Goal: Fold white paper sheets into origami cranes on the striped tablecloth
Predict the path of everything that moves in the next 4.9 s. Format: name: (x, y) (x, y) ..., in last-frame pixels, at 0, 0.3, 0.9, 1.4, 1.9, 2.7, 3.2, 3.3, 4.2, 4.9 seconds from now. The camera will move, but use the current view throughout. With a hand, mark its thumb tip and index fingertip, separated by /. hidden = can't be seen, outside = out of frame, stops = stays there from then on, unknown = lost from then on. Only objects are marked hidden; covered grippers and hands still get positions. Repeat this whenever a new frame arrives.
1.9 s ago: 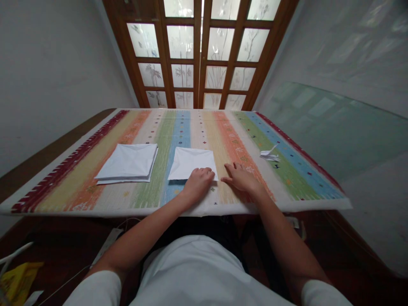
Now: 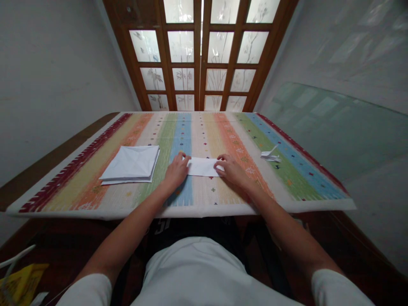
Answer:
white paper sheet: (203, 167) (202, 169) (198, 166) (202, 168) (198, 165) (199, 164) (202, 163) (203, 164) (206, 176) (209, 174)
left hand: (187, 167)/(190, 159) (205, 184)/(204, 181) (199, 175)/(202, 172) (204, 182)/(203, 175) (190, 161)/(188, 161) (195, 164)/(195, 161) (198, 168)/(199, 167) (198, 169)/(199, 165) (199, 177)/(206, 167) (203, 180)/(210, 168)
right hand: (216, 171)/(213, 168) (214, 188)/(211, 184) (211, 167)/(209, 165) (208, 170)/(211, 164) (220, 168)/(210, 163) (211, 173)/(205, 173) (210, 176)/(210, 169) (208, 171)/(210, 165) (200, 168)/(201, 166) (205, 166)/(203, 166)

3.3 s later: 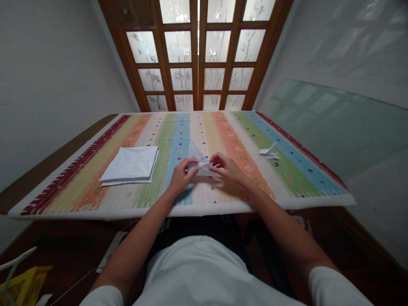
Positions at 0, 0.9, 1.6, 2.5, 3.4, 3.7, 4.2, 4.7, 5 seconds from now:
white paper sheet: (201, 163) (205, 174) (208, 173) (203, 166) (205, 175) (206, 174) (205, 175) stops
left hand: (197, 168)/(198, 164) (198, 176)/(205, 166) (202, 179)/(209, 167) (196, 170)/(194, 166) (206, 186)/(203, 181) (204, 181)/(202, 182) (202, 177)/(200, 181) (200, 178)/(201, 179) (199, 178)/(201, 168)
right hand: (207, 169)/(209, 163) (199, 167)/(200, 165) (204, 165)/(202, 164) (211, 159)/(212, 161) (208, 184)/(207, 180) (211, 184)/(209, 179) (208, 175)/(205, 175) (209, 171)/(205, 166) (207, 171)/(205, 172)

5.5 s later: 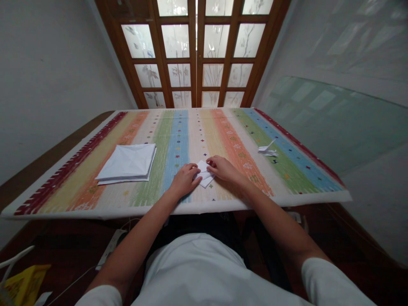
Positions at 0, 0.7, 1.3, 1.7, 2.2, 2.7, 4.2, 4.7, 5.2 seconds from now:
left hand: (199, 178)/(200, 174) (198, 176)/(196, 169) (196, 180)/(199, 177) (199, 179)/(199, 179) (196, 176)/(200, 175) (196, 175)/(200, 167) (200, 184)/(201, 169) (201, 182)/(201, 163) (204, 182)/(200, 161)
right hand: (207, 168)/(204, 163) (208, 178)/(206, 172) (206, 177)/(206, 176) (204, 179)/(206, 181) (208, 170)/(205, 163) (203, 170)/(203, 173) (209, 167)/(209, 169) (206, 161)/(208, 162) (203, 165)/(203, 163)

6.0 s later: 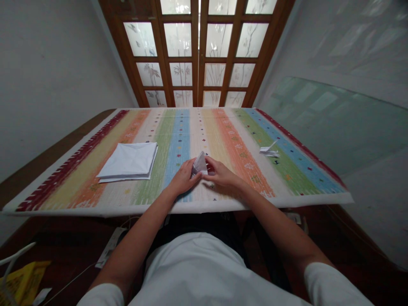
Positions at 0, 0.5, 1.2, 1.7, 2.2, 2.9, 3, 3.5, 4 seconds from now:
white paper sheet: (200, 165) (199, 165) (204, 169) (204, 170) (205, 171) (205, 172) (204, 172) (203, 174) (205, 177)
left hand: (201, 173)/(200, 160) (200, 172)/(200, 161) (197, 174)/(202, 163) (198, 172)/(202, 162) (196, 175)/(202, 164) (200, 171)/(201, 165) (199, 169)/(201, 162) (193, 175)/(201, 162) (198, 176)/(200, 175)
right hand: (200, 175)/(198, 165) (200, 171)/(199, 162) (205, 168)/(202, 160) (202, 166)/(207, 158) (205, 164)/(209, 159) (209, 169)/(207, 162) (209, 170)/(206, 163) (205, 169)/(201, 166) (209, 171)/(205, 171)

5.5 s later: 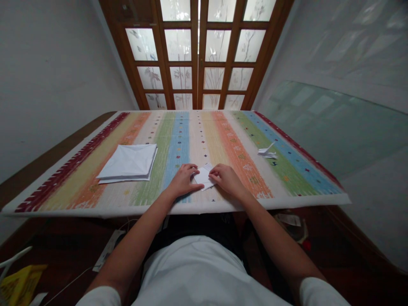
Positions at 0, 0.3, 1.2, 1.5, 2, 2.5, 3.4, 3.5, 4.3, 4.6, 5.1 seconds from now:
white paper sheet: (204, 177) (205, 178) (200, 171) (200, 171) (200, 168) (199, 167) (197, 166) (198, 168) (199, 172) (199, 173) (202, 175)
left hand: (202, 186)/(200, 175) (202, 188)/(203, 174) (198, 180)/(195, 167) (198, 180)/(194, 167) (201, 179)/(196, 163) (201, 177)/(196, 162) (194, 174)/(195, 162) (193, 175)/(195, 162) (188, 168)/(196, 162) (189, 168)/(196, 162) (195, 177)/(199, 168)
right hand: (210, 175)/(209, 177) (212, 174)/(209, 169) (203, 165)/(203, 162) (209, 166)/(207, 167) (202, 159)/(206, 159) (200, 180)/(196, 167) (200, 172)/(200, 165) (201, 168)/(202, 163) (203, 170)/(199, 165) (200, 171)/(196, 164) (204, 168)/(198, 170)

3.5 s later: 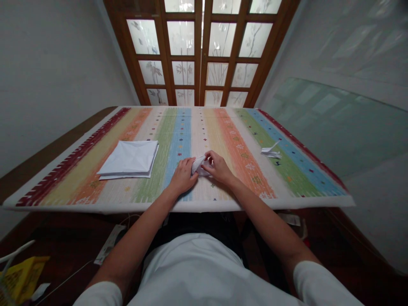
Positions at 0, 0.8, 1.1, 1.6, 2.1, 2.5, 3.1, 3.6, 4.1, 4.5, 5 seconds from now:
white paper sheet: (200, 166) (201, 170) (200, 171) (203, 173) (202, 173) (201, 174) (200, 174) (200, 173) (194, 168) (194, 164) (198, 162)
left hand: (195, 172)/(197, 160) (190, 166)/(197, 159) (190, 165)/(197, 160) (197, 175)/(201, 166) (192, 171)/(196, 172) (193, 171)/(196, 169) (193, 171)/(197, 171) (191, 169)/(194, 169) (196, 161)/(197, 167) (193, 160)/(195, 162) (192, 158)/(191, 150)
right hand: (203, 166)/(204, 161) (205, 168)/(201, 163) (202, 169)/(197, 161) (206, 166)/(199, 167) (203, 172)/(201, 170) (204, 173)/(201, 171) (205, 172)/(203, 173) (203, 170)/(204, 168) (200, 169)/(196, 161) (200, 173)/(196, 167) (203, 158)/(202, 159)

